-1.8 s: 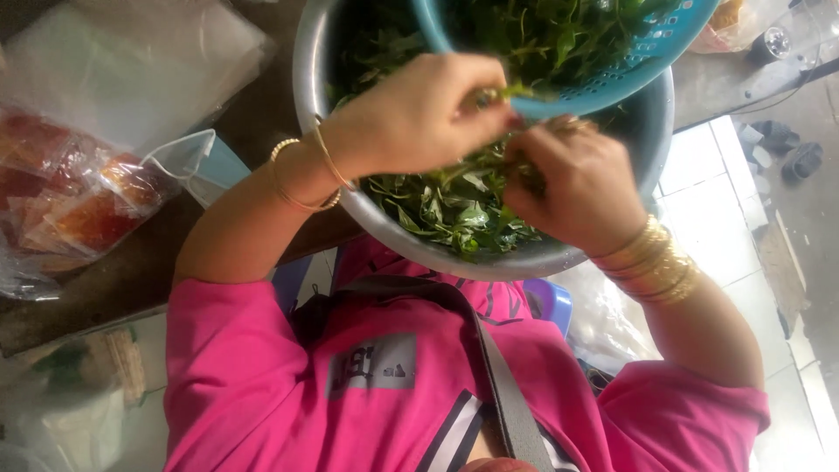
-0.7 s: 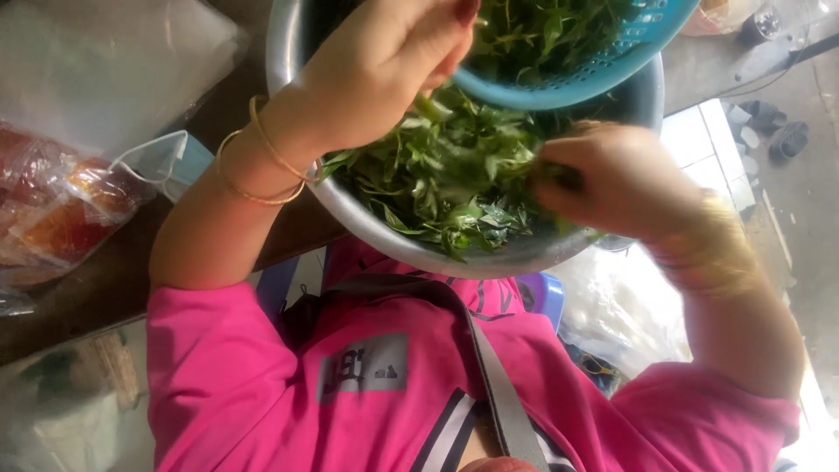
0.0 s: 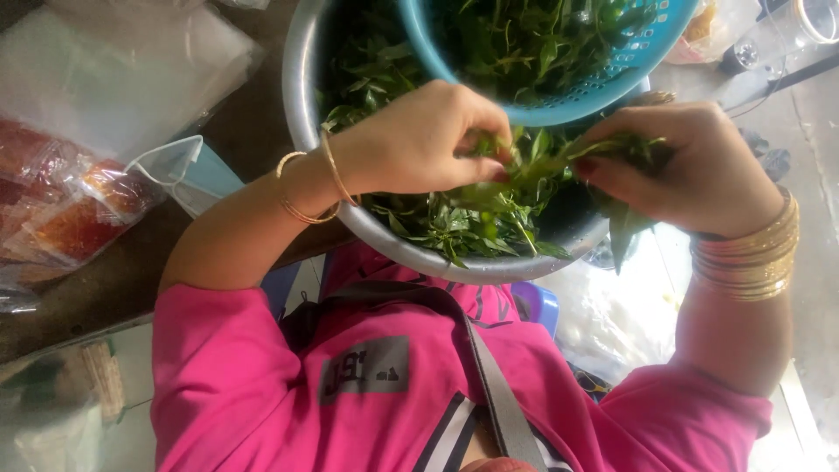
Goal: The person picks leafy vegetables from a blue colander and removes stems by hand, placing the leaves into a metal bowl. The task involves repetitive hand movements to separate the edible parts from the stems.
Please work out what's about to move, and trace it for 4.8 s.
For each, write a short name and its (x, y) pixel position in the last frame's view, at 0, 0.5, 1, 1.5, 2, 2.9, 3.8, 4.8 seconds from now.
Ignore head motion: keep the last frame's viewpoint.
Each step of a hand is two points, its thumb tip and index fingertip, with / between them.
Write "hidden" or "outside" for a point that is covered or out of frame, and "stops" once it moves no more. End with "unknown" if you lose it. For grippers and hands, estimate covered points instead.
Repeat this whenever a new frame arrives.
bunch of green stems: (490, 147) (490, 109) (503, 108) (486, 133) (479, 95) (481, 105) (382, 19) (488, 103)
bunch of leafy green sprigs: (610, 164) (570, 163) (582, 142) (599, 102) (532, 135) (579, 140) (562, 163) hidden
left hand: (508, 182)/(506, 166) (518, 139)/(514, 132) (509, 131)/(497, 156) (516, 183)/(520, 170) (513, 132)/(507, 132) (510, 132)/(495, 137) outside/(375, 37) (520, 139)/(508, 133)
right hand: (585, 167)/(575, 144) (534, 154)/(530, 149) (587, 146)/(572, 126) (608, 99)/(589, 90) (519, 138)/(539, 86) (601, 116)/(572, 94) (576, 116)/(556, 133) (529, 222)/(538, 232)

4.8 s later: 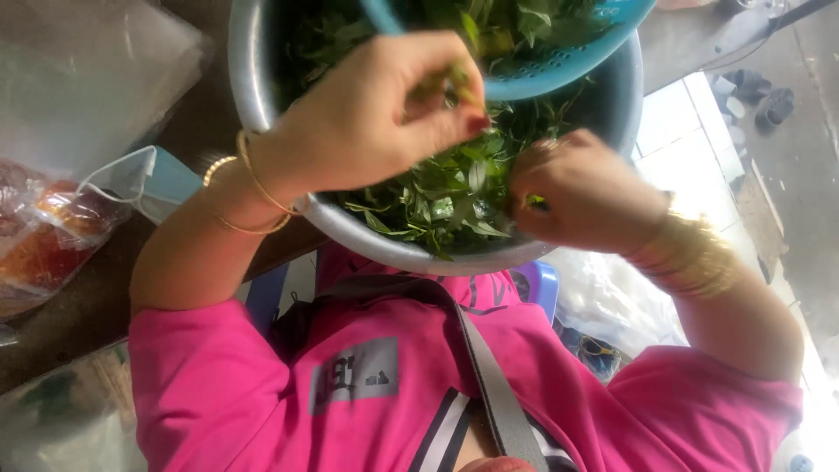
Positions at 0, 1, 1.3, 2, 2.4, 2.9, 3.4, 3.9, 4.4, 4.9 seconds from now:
bunch of green stems: (446, 87) (386, 10) (429, 33) (448, 65) (423, 29) (456, 106) (432, 80) (423, 70) (422, 120) (424, 116)
small handful of green leaves: hidden hidden hidden hidden (552, 158) (570, 127) (470, 118) (507, 130) (485, 133) (484, 125)
left hand: (486, 124)/(471, 119) (446, 52)/(432, 63) (491, 105)/(486, 61) (481, 91)/(453, 104) (452, 56)/(443, 80) (487, 141)/(479, 143) (457, 119)/(446, 124) (441, 117)/(435, 119) (446, 150)/(419, 150) (450, 148)/(436, 152)
right hand: (511, 205)/(522, 215) (575, 71)/(550, 74) (502, 84)/(483, 96) (530, 114)/(520, 130) (544, 164)/(541, 158) (586, 119)/(585, 133) (463, 122)/(472, 113) (523, 136)/(540, 147) (499, 146)/(508, 151) (501, 118)/(512, 119)

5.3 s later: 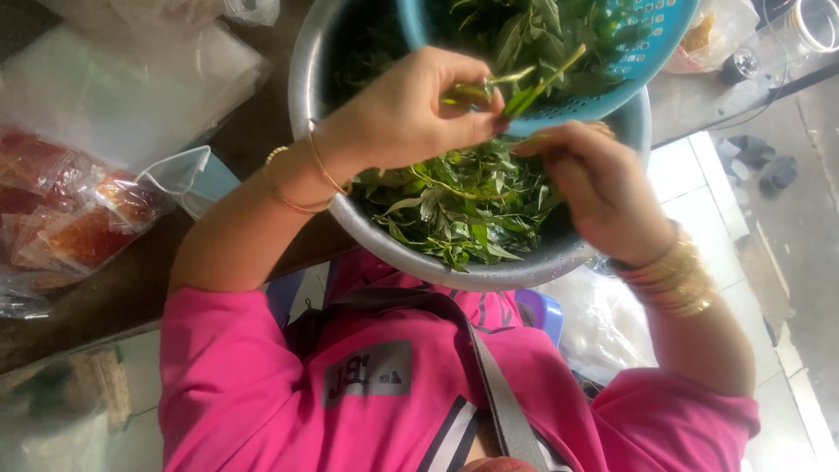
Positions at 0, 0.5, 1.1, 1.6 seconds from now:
bunch of green stems: (469, 93) (465, 78) (482, 183) (456, 73)
small handful of green leaves: (516, 154) (525, 154) (571, 188) (541, 138)
left hand: (508, 130)/(498, 124) (517, 105)/(505, 109) (490, 201)/(487, 188) (514, 117)/(512, 109)
right hand: (554, 152)/(528, 143) (482, 150)/(520, 174) (588, 168)/(546, 157) (511, 126)/(507, 129)

